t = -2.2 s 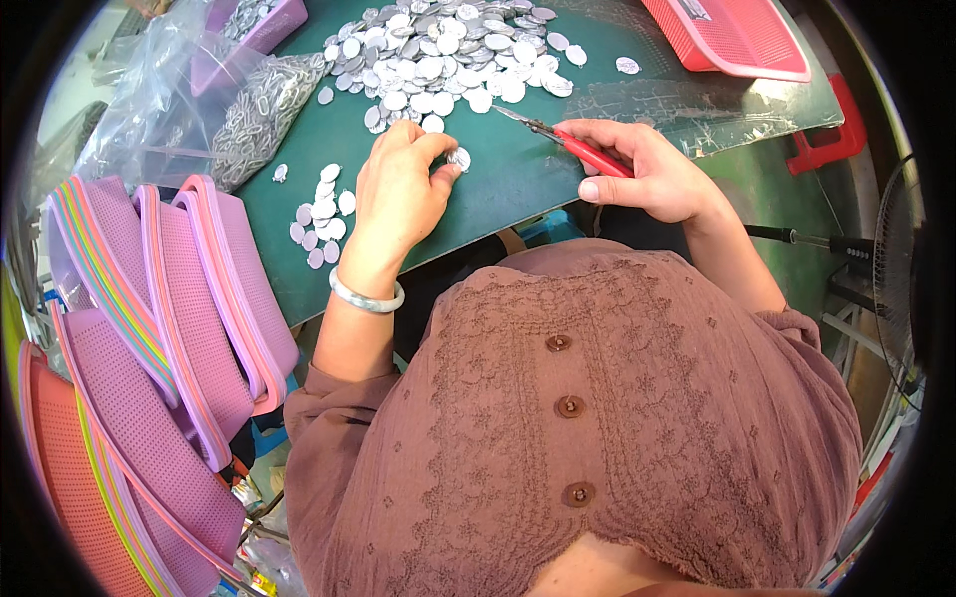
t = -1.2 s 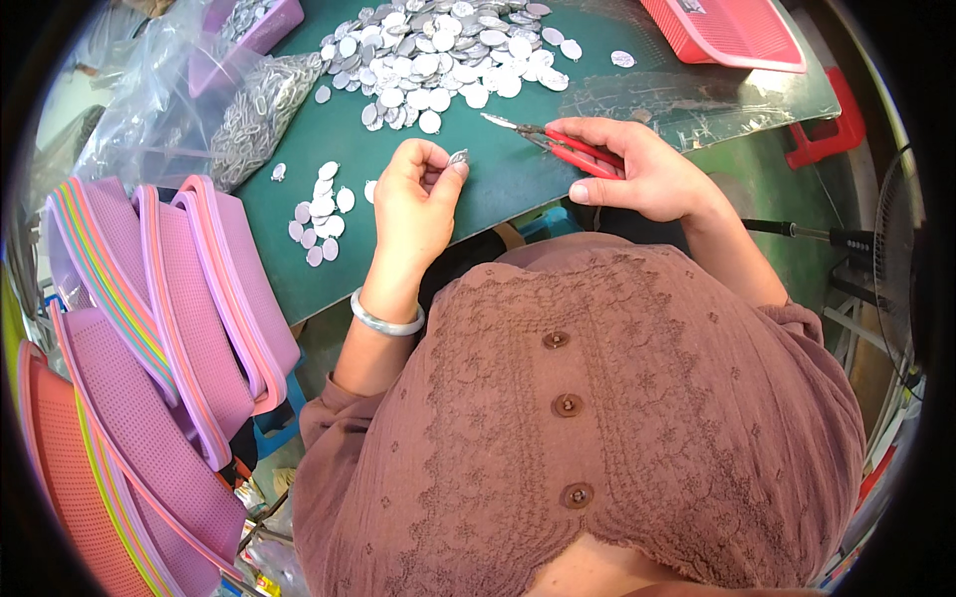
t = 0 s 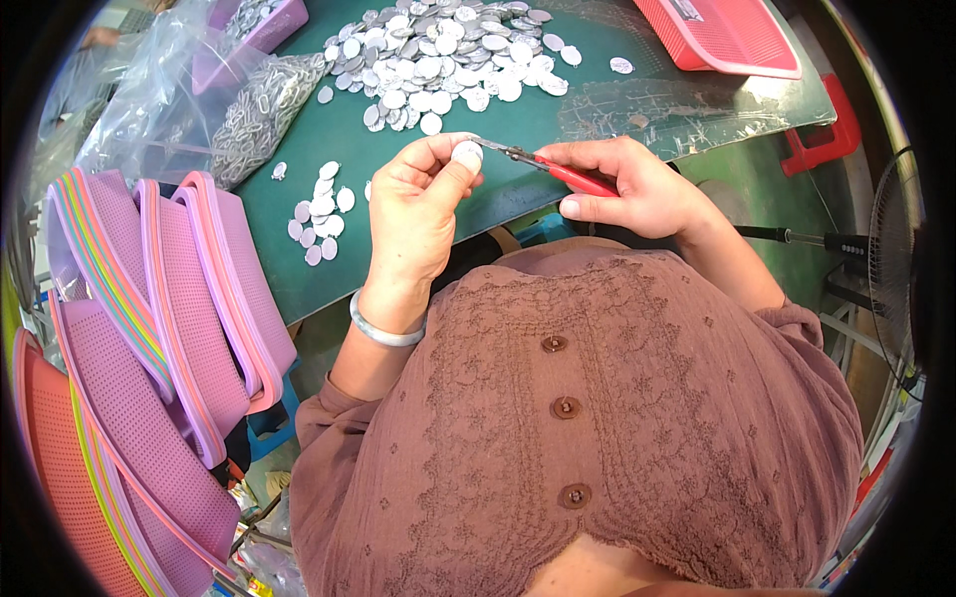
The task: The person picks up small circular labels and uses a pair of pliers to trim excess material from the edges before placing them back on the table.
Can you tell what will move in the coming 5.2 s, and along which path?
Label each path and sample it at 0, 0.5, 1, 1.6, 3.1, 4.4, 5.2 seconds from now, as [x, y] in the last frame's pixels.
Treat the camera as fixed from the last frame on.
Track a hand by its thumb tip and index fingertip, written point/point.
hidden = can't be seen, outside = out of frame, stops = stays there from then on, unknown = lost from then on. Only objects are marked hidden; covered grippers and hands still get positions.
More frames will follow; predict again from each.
red-handled pliers: [559, 170] [567, 145] [576, 143] [574, 146] [558, 163] [560, 154] [551, 156]
small silver oval label: [468, 155] [460, 149] [451, 183] [451, 180] [456, 161] hidden hidden
small silver oval label: [430, 124] [430, 124] [430, 124] [430, 124] [430, 124] [430, 136] [453, 134]
left hand: [474, 153]/[474, 142] [461, 148]/[464, 138] [449, 188]/[439, 160] [451, 191]/[444, 169] [457, 165]/[462, 145] [433, 138]/[425, 138] [452, 137]/[444, 132]
right hand: [564, 214]/[540, 161] [575, 191]/[549, 148] [579, 187]/[557, 135] [577, 192]/[556, 141] [568, 212]/[548, 146] [571, 202]/[550, 139] [556, 205]/[540, 136]

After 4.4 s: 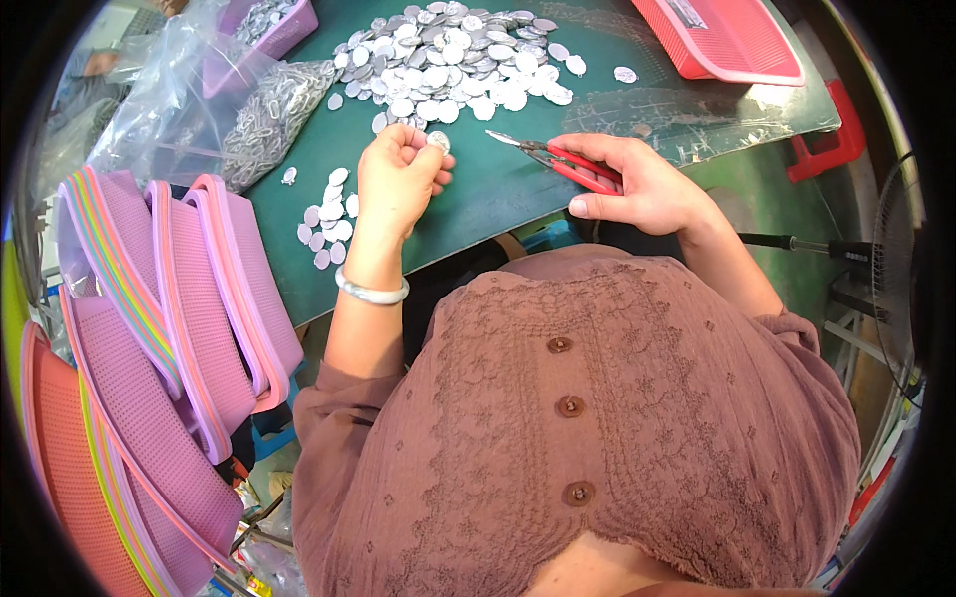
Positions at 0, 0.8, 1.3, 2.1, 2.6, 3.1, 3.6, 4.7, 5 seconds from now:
small silver oval label: [438, 143] [459, 143] [467, 148] [467, 151] [470, 151] [472, 154] [460, 143] [468, 159] [470, 161]
left hand: [440, 145]/[433, 145] [458, 145]/[451, 140] [470, 148]/[464, 144] [472, 148]/[476, 137] [473, 148]/[477, 137] [473, 153]/[479, 135] [442, 146]/[463, 132] [472, 155]/[475, 146] [473, 154]/[478, 147]
right hand: [574, 210]/[555, 147] [560, 213]/[545, 145] [557, 214]/[545, 151] [559, 214]/[546, 149] [556, 213]/[544, 151] [565, 214]/[539, 176] [568, 192]/[549, 142] [561, 217]/[543, 161] [562, 216]/[542, 165]

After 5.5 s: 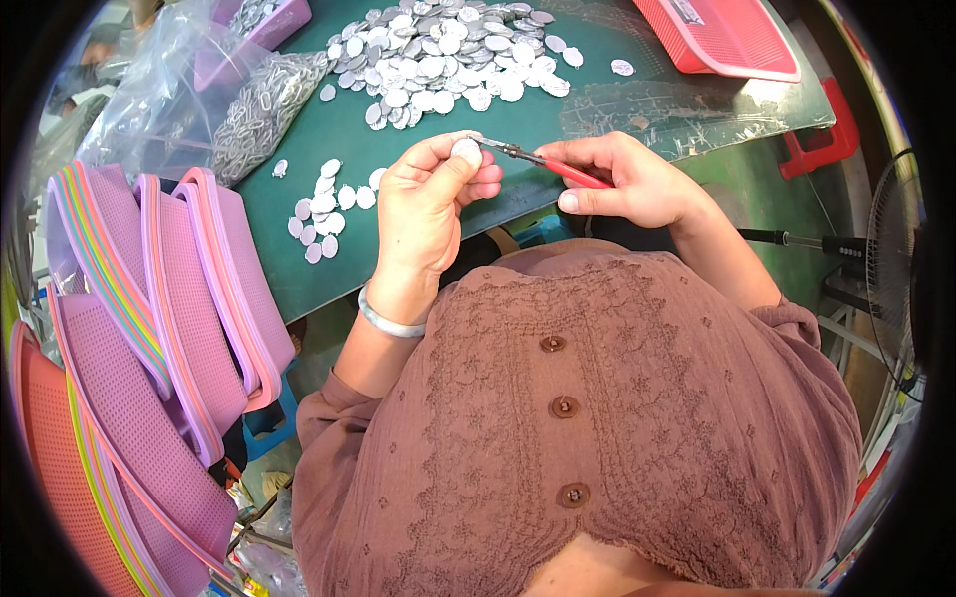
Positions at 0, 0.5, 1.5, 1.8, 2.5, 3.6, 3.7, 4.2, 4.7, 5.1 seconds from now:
red-handled pliers: [556, 167] [569, 134] [571, 139] [574, 140] [573, 140] [551, 153] [551, 150] [547, 158] stops
small silver oval label: [466, 152] [453, 143] [444, 165] [440, 175] [412, 176] hidden hidden hidden hidden hidden
left hand: [468, 149]/[474, 138] [419, 152]/[455, 132] [442, 178]/[441, 164] [396, 186]/[398, 162] [402, 168]/[392, 158] [450, 139]/[444, 119] [462, 143]/[457, 120] [464, 146]/[464, 136] [465, 145]/[469, 136] [464, 147]/[469, 145]
right hand: [562, 211]/[535, 167] [573, 173]/[550, 134] [573, 179]/[552, 136] [575, 183]/[554, 139] [576, 181]/[555, 138] [559, 204]/[544, 137] stops

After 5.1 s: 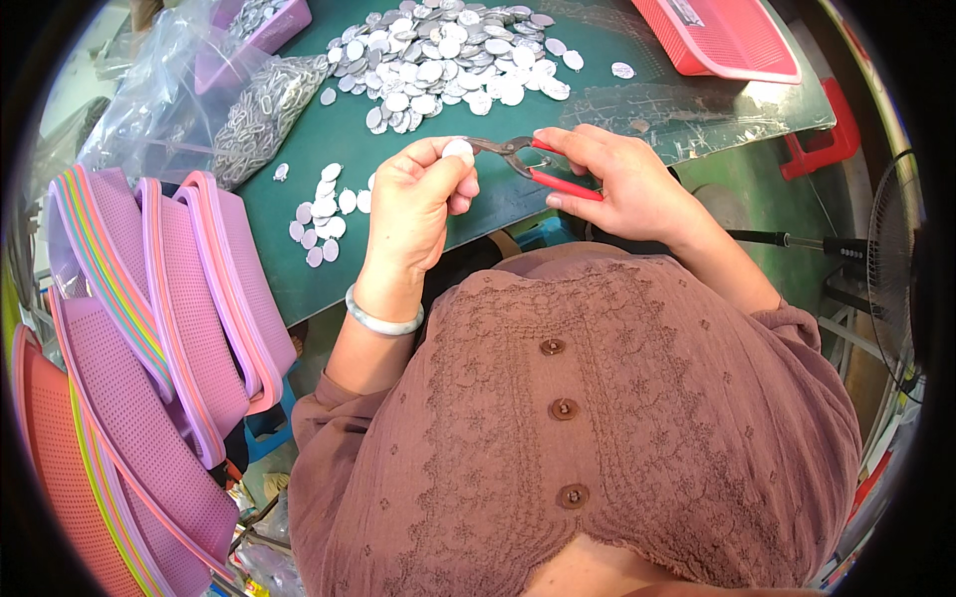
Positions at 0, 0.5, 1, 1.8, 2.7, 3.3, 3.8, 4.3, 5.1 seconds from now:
red-handled pliers: [545, 163] [550, 169] [548, 162] [550, 170] [548, 165] [546, 166] [546, 161] [568, 140] [572, 143]
small silver oval label: [457, 152] [458, 154] [456, 152] [458, 152] [454, 149] [457, 152] [453, 148] [437, 164] [453, 183]
left hand: [464, 151]/[470, 149] [467, 151]/[475, 150] [462, 149]/[471, 151] [464, 148]/[472, 152] [459, 148]/[469, 147] [463, 148]/[472, 149] [455, 148]/[468, 143] [439, 166]/[448, 160] [447, 192]/[443, 179]
right hand: [559, 203]/[543, 141] [559, 212]/[535, 175] [557, 210]/[534, 154] [554, 213]/[533, 175] [553, 207]/[529, 164] [552, 209]/[527, 170] [557, 200]/[529, 162] [568, 181]/[554, 133] [574, 189]/[559, 132]

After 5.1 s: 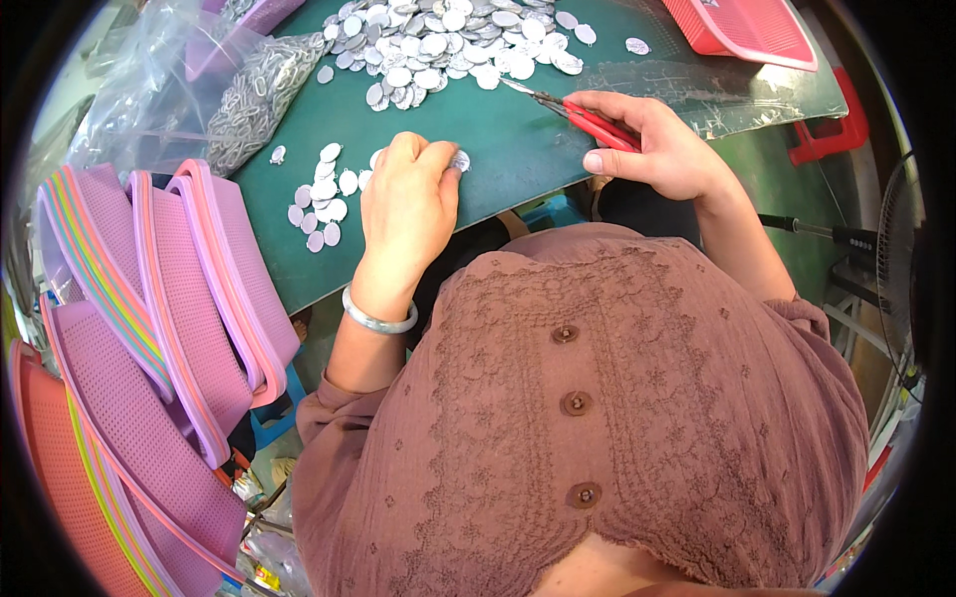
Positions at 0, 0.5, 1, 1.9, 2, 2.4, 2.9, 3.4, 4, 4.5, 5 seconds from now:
left hand: [454, 171]/[449, 157] [446, 198]/[424, 204] [465, 189]/[459, 194] [481, 212]/[482, 188] [484, 213]/[484, 188] [474, 212]/[469, 192] [478, 191]/[446, 170] [442, 171]/[434, 186] [420, 179]/[402, 164] [377, 170]/[377, 165] [456, 181]/[435, 145]

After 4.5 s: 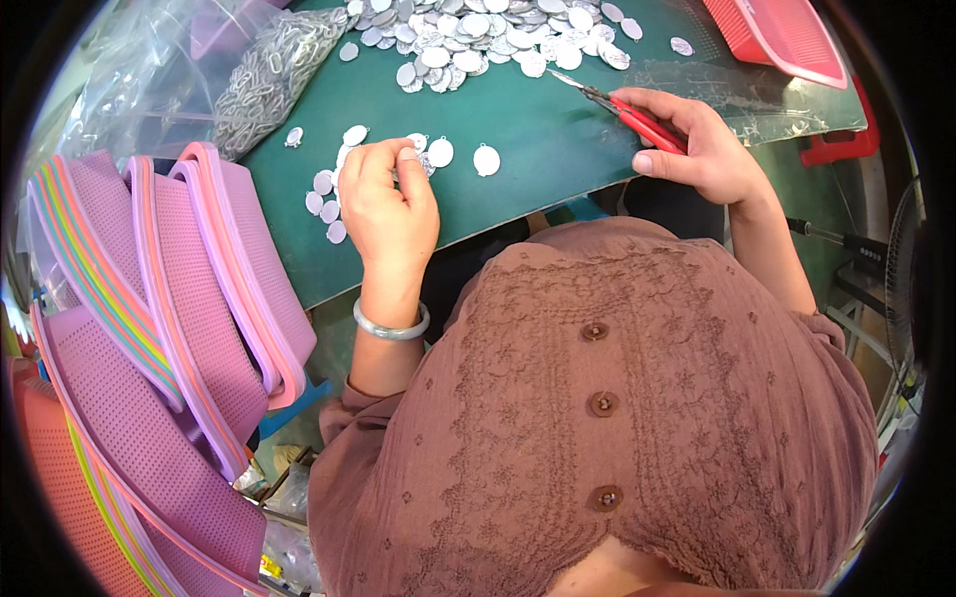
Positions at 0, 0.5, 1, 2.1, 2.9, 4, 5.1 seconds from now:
small silver oval label: hidden hidden hidden [506, 90] [511, 97] [490, 98] [494, 148]
left hand: [407, 155]/[407, 150] [494, 171]/[473, 131] [410, 140]/[407, 115] [508, 94]/[505, 90] [516, 101]/[516, 94] [474, 105]/[489, 92] [454, 169]/[452, 134]

